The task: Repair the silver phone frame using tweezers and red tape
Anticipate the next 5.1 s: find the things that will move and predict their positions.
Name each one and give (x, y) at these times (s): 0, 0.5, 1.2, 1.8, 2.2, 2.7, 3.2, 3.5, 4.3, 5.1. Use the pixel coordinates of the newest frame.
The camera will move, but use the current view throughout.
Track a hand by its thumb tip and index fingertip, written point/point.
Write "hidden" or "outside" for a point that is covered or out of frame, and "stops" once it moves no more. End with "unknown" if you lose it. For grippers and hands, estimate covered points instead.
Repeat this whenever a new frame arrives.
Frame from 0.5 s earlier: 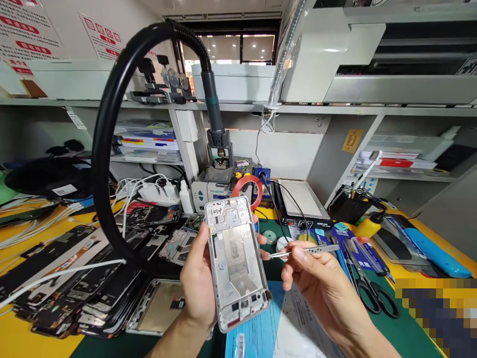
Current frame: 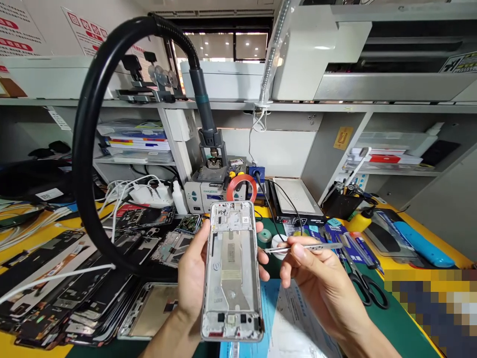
silver phone frame with grey inner plate: (233, 270) (234, 277) (239, 280) (245, 276) (213, 243) (183, 248) (184, 244) (193, 245) (199, 252) (203, 252)
metal tweezers: (304, 248) (313, 254) (326, 249) (324, 239) (329, 233) (330, 241) (328, 238) (328, 240) (321, 240) (318, 244)
left hand: (212, 217)/(261, 227) (221, 219)/(268, 234) (229, 226)/(274, 248) (240, 235)/(274, 245) (200, 224)/(208, 219) (166, 246)/(171, 234) (145, 261)/(160, 249) (166, 240)/(193, 223) (182, 215)/(198, 221) (211, 249)/(223, 233)
right hand: (293, 245)/(286, 242) (301, 256)/(296, 246) (308, 250)/(305, 241) (311, 234)/(301, 235) (313, 227)/(304, 226) (313, 229)/(304, 230) (315, 232)/(304, 232) (311, 233)/(301, 231) (308, 233)/(299, 231) (301, 241)/(290, 239)

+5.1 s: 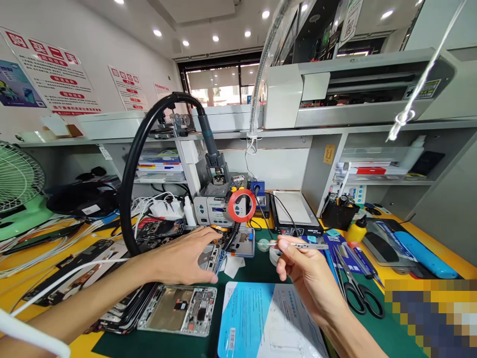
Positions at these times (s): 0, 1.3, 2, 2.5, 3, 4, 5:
silver phone frame with grey inner plate: (207, 256) (185, 259) stops
metal tweezers: (295, 245) (298, 255) (293, 265) (291, 266) (295, 259) hidden hidden
right hand: (280, 241)/(275, 242) (279, 260)/(274, 252) (271, 267)/(265, 260) (270, 269)/(264, 261) (273, 262)/(268, 252) (209, 272)/(205, 258) (233, 248)/(232, 238)

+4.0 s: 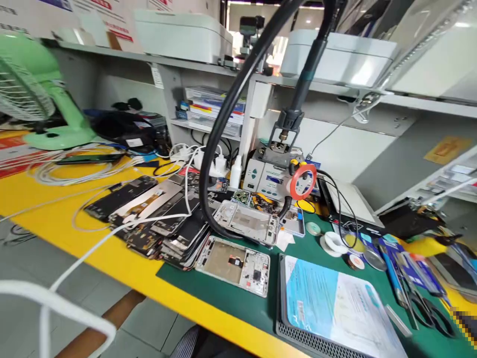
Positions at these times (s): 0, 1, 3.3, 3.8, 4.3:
silver phone frame with brown inner plate: (233, 266) (233, 266) (255, 279) (255, 289) (352, 285)
left hand: (218, 170)/(231, 163) (280, 165)/(285, 165) (231, 288)/(251, 261) (227, 289)/(258, 261) (301, 301)/(339, 234)
right hand: (339, 248)/(316, 228) (329, 225)/(317, 214) unknown

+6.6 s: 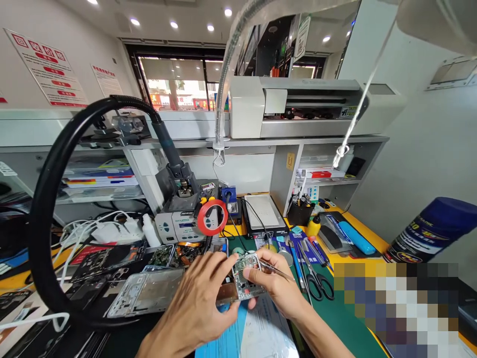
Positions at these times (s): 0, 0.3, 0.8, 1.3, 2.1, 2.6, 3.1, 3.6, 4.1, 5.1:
silver phone frame with brown inner plate: (238, 279) (238, 281) (239, 289) (236, 283) (239, 279) (235, 273) (231, 276) (230, 276) (231, 279) (233, 280)
metal tweezers: (274, 270) (273, 270) (285, 256) (277, 248) (285, 255) (297, 258) (258, 263) (255, 275) (260, 270) (262, 273)
left hand: (234, 301)/(240, 256) (237, 303)/(242, 255) (233, 262)/(241, 262) (236, 272)/(241, 267) (211, 245)/(233, 257) (211, 253)/(233, 252) (214, 257)/(230, 264) (216, 259)/(234, 266) stops
right hand: (243, 267)/(248, 269) (243, 268)/(245, 269) (254, 256)/(254, 257) (260, 240)/(255, 244) (259, 252)/(261, 244) (282, 244)/(269, 247) (246, 265)/(250, 282) (243, 278)/(243, 291) (248, 270)/(250, 301) (247, 273)/(248, 294)

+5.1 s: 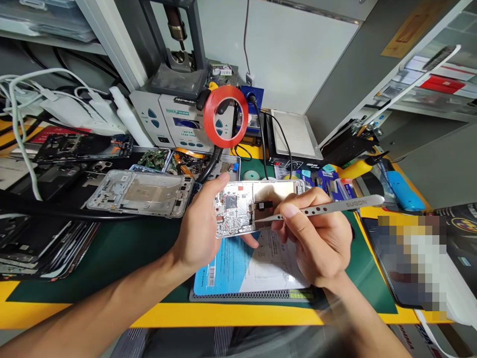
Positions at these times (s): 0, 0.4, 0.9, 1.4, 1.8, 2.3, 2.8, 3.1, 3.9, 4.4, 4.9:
metal tweezers: (317, 210) (326, 212) (324, 216) (324, 215) (319, 212) (305, 218) (302, 218) (303, 219) (318, 222) (314, 218) (308, 209)
left hand: (229, 174)/(259, 193) (233, 176)/(258, 196) (231, 179)/(257, 198) (229, 179)/(255, 189) (232, 178)/(256, 184) (236, 182)/(257, 196) (235, 180)/(257, 195) (235, 180)/(255, 193) (229, 179)/(251, 195) (228, 181)/(256, 203) (225, 177)/(255, 191)
right hand: (287, 205)/(282, 229) (298, 201)/(297, 216) (296, 205)/(296, 221) (297, 206)/(296, 221) (292, 204)/(286, 228) (291, 210)/(283, 221) (290, 213)/(279, 228) (295, 217)/(279, 226) (299, 233)/(292, 230) (299, 228)/(288, 225) (294, 206)/(280, 220)

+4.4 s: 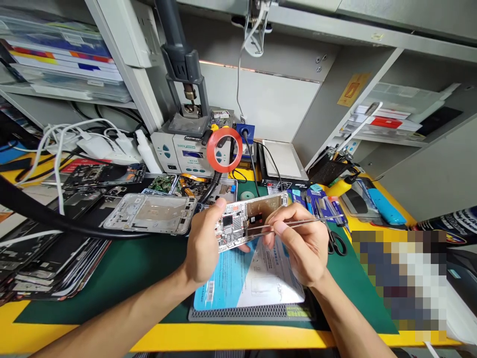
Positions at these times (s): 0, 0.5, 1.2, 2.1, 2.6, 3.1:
left hand: (225, 199)/(248, 217) (223, 196)/(247, 207) (219, 200)/(241, 196) (217, 199)/(243, 213) (218, 200)/(246, 213) (218, 198)/(246, 206)
right hand: (280, 233)/(272, 232) (275, 216)/(268, 230) (277, 219)/(272, 236) (281, 220)/(275, 238) (280, 217)/(274, 238) (293, 208)/(286, 225)

